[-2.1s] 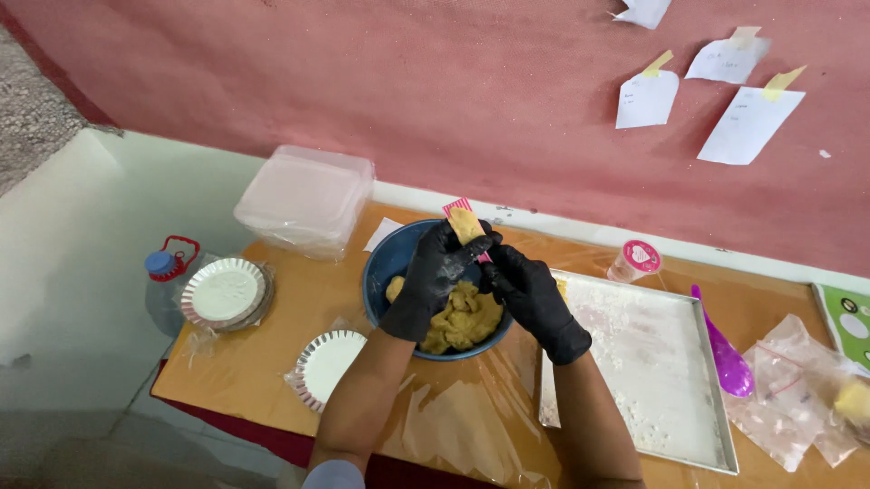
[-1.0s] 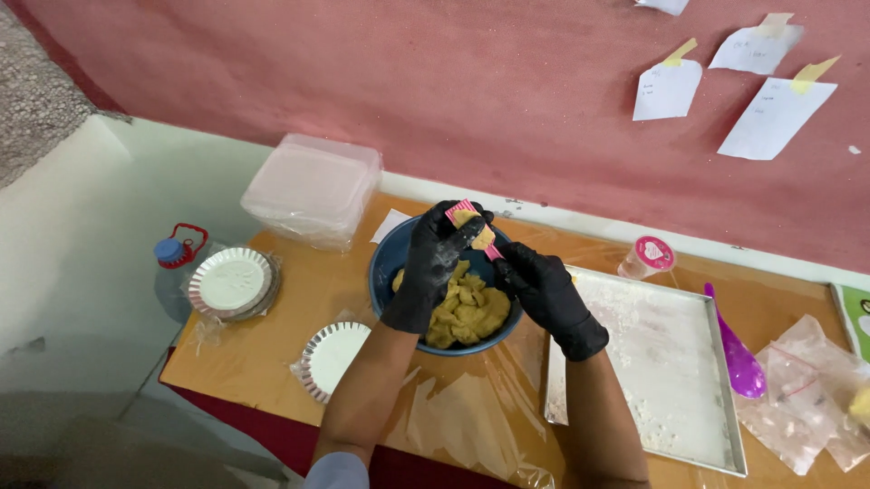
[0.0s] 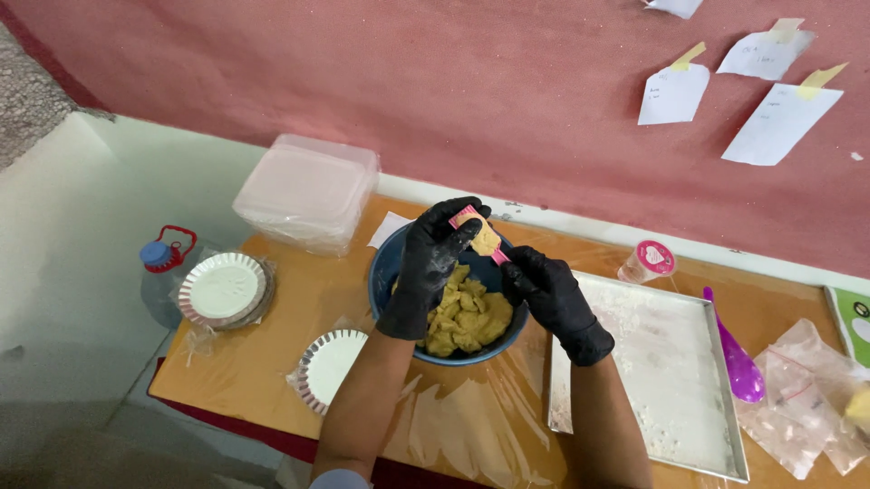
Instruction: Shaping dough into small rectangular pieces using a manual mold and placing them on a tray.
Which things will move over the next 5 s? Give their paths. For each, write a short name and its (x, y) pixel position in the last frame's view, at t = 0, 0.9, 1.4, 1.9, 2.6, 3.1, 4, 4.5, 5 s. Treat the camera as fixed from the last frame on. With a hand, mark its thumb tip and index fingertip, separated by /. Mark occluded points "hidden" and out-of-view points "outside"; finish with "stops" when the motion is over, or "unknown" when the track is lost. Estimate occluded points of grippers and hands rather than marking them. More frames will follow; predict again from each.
pink ridged plastic mold: (484, 238) (488, 230) (483, 230) (497, 225) (492, 231) (489, 234) stops
small piece of yellow dough: (481, 234) (483, 224) (478, 223) (492, 218) (487, 225) (484, 228) stops
left hand: (482, 219)/(475, 195) (494, 231)/(489, 206) (507, 240)/(498, 213) (507, 259)/(477, 184) (504, 261)/(479, 187) stops
right hand: (503, 272)/(500, 257) (515, 265)/(504, 253) (507, 269)/(496, 254) (522, 258)/(510, 248) (508, 270)/(502, 247) (512, 277)/(506, 251) (507, 276)/(506, 250) stops

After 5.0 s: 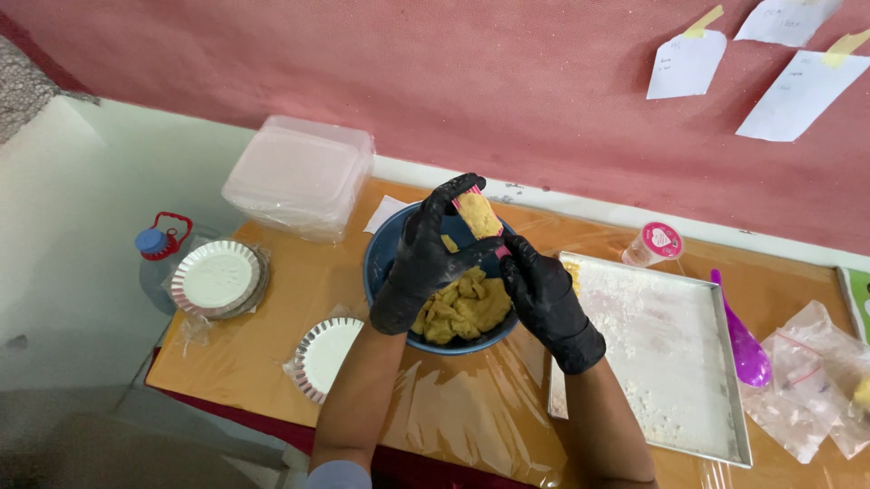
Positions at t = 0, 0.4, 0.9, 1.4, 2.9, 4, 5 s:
pink ridged plastic mold: (484, 223) (481, 222) (479, 222) (478, 223) (494, 216) (487, 250) (475, 258)
small piece of yellow dough: (477, 215) (475, 213) (472, 213) (471, 213) (488, 194) (506, 251) (502, 256)
left hand: (501, 241)/(474, 176) (493, 229)/(471, 178) (489, 228)/(469, 180) (490, 228)/(470, 180) (455, 193)/(453, 174) (473, 261)/(467, 249) (456, 257)/(460, 260)
right hand: (505, 265)/(508, 235) (506, 266)/(507, 238) (506, 270)/(508, 239) (506, 270)/(508, 239) (508, 249)/(496, 234) (481, 253)/(489, 235) (497, 254)/(503, 232)

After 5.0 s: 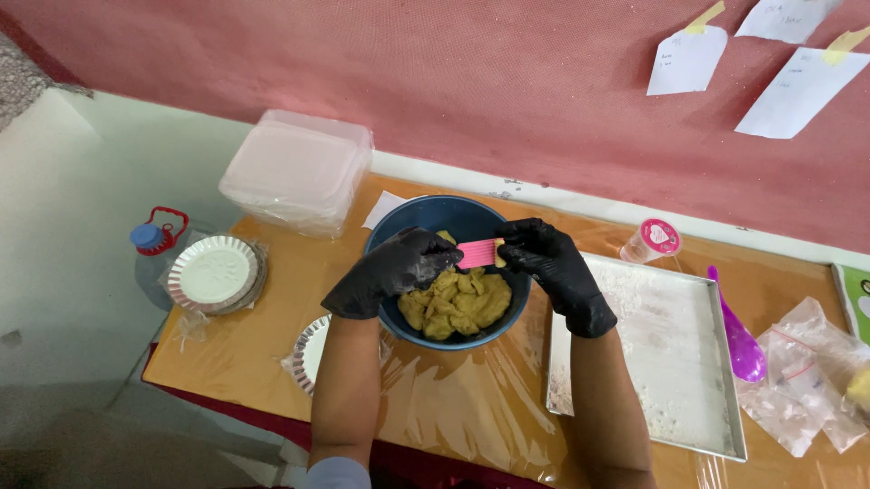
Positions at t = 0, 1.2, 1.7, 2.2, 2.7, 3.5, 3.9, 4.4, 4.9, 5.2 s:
pink ridged plastic mold: (473, 254) (474, 243) (473, 236) (478, 238) (476, 233) (472, 232) stops
small piece of yellow dough: (500, 253) (509, 237) (609, 236) (584, 269) (564, 297) stops
left hand: (454, 254)/(458, 256) (452, 244)/(452, 238) (454, 239)/(450, 233) (456, 247)/(452, 235) (456, 241)/(452, 234) (456, 239)/(448, 232) stops
right hand: (495, 251)/(501, 229) (508, 233)/(513, 212) (609, 236)/(622, 216) (568, 299)/(572, 293) (570, 305)/(565, 300) (579, 292)/(580, 284) (575, 306)/(578, 290) (579, 304)/(579, 292) (576, 282)/(571, 271) (575, 284)/(571, 273)

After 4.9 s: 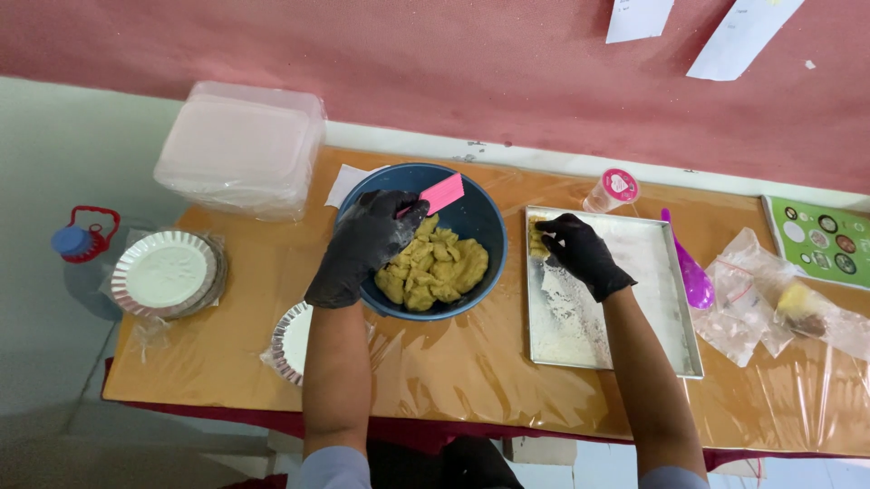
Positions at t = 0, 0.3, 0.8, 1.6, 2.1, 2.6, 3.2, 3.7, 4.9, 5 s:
pink ridged plastic mold: (438, 196) (438, 195) (437, 195) (402, 187) (396, 189) (412, 177) (445, 187) (453, 193) (455, 179) (455, 179)
left hand: (426, 208)/(413, 199) (427, 207)/(414, 200) (423, 206)/(412, 200) (398, 200)/(385, 189) (392, 199)/(382, 191) (401, 198)/(391, 170) (437, 203)/(433, 171) (446, 219)/(441, 191) (457, 192)/(452, 184) (459, 192)/(453, 184)
right hand: (544, 238)/(538, 227) (543, 239)/(538, 230) (543, 241)/(540, 234) (464, 246)/(458, 230) (450, 259)/(443, 236) (462, 204)/(463, 177) (469, 206)/(476, 184) (464, 206)/(472, 176) (477, 194)/(486, 179) (481, 192)/(487, 179)

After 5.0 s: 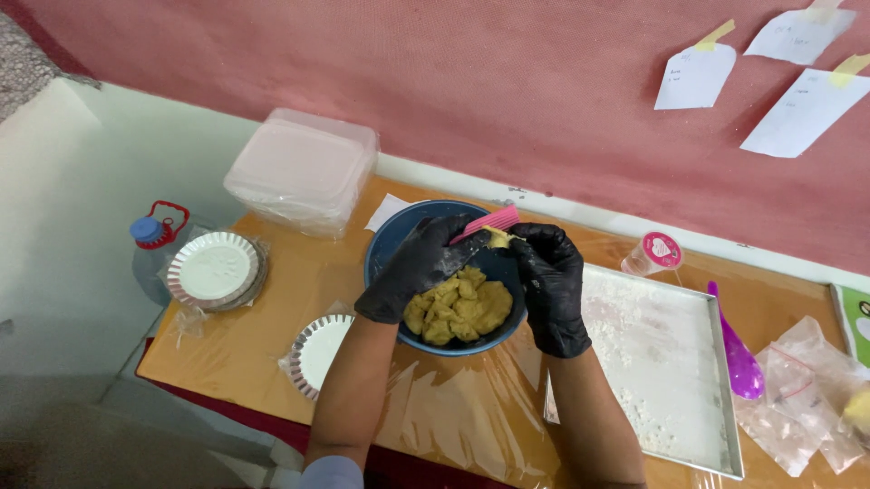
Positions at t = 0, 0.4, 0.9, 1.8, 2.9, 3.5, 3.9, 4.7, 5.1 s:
pink ridged plastic mold: (487, 223) (489, 222) (455, 194) (497, 250) (509, 229) (520, 227) stops
small piece of yellow dough: (498, 236) (485, 230) (450, 203) (497, 250) (501, 237) (509, 236) stops
left hand: (489, 236)/(485, 227) (497, 240)/(485, 229) (461, 214)/(447, 207) (504, 257)/(499, 251) (500, 243)/(501, 226) (519, 252)/(512, 248) (520, 248)/(513, 250) (505, 249)/(501, 234) (499, 251)/(495, 234)
right hand: (511, 239)/(520, 228) (501, 242)/(513, 228) (499, 245)/(513, 232) (512, 232)/(514, 215) (504, 243)/(520, 207) (520, 242)/(537, 216) stops

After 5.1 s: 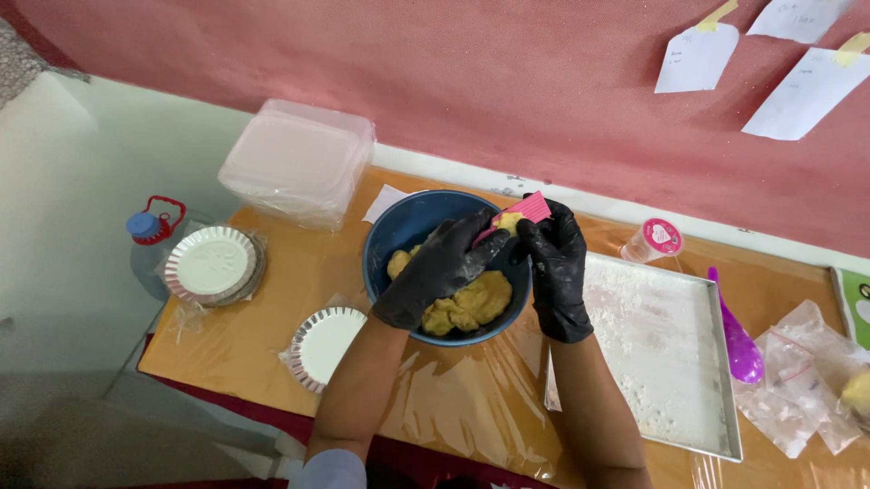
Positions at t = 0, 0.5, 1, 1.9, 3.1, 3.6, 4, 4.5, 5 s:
pink ridged plastic mold: (518, 215) (523, 223) (523, 227) (526, 230) (529, 228) (530, 232) (522, 230) (520, 228) (507, 250)
small piece of yellow dough: (508, 221) (508, 231) (515, 235) (515, 236) (515, 238) (520, 240) (523, 234) (519, 227) (506, 252)
left hand: (496, 241)/(492, 224) (504, 248)/(502, 224) (507, 247)/(500, 230) (506, 236)/(505, 224) (508, 249)/(508, 223) (515, 254)/(516, 222) (513, 252)/(512, 225) (501, 247)/(504, 226) (484, 267)/(482, 244)
right hand: (522, 220)/(536, 202) (516, 221)/(534, 198) (523, 219)/(535, 211) (527, 216)/(530, 211) (523, 222)/(530, 213) (549, 218)/(543, 227) (548, 225)/(546, 207) (518, 231)/(521, 221) (520, 256)/(520, 228)

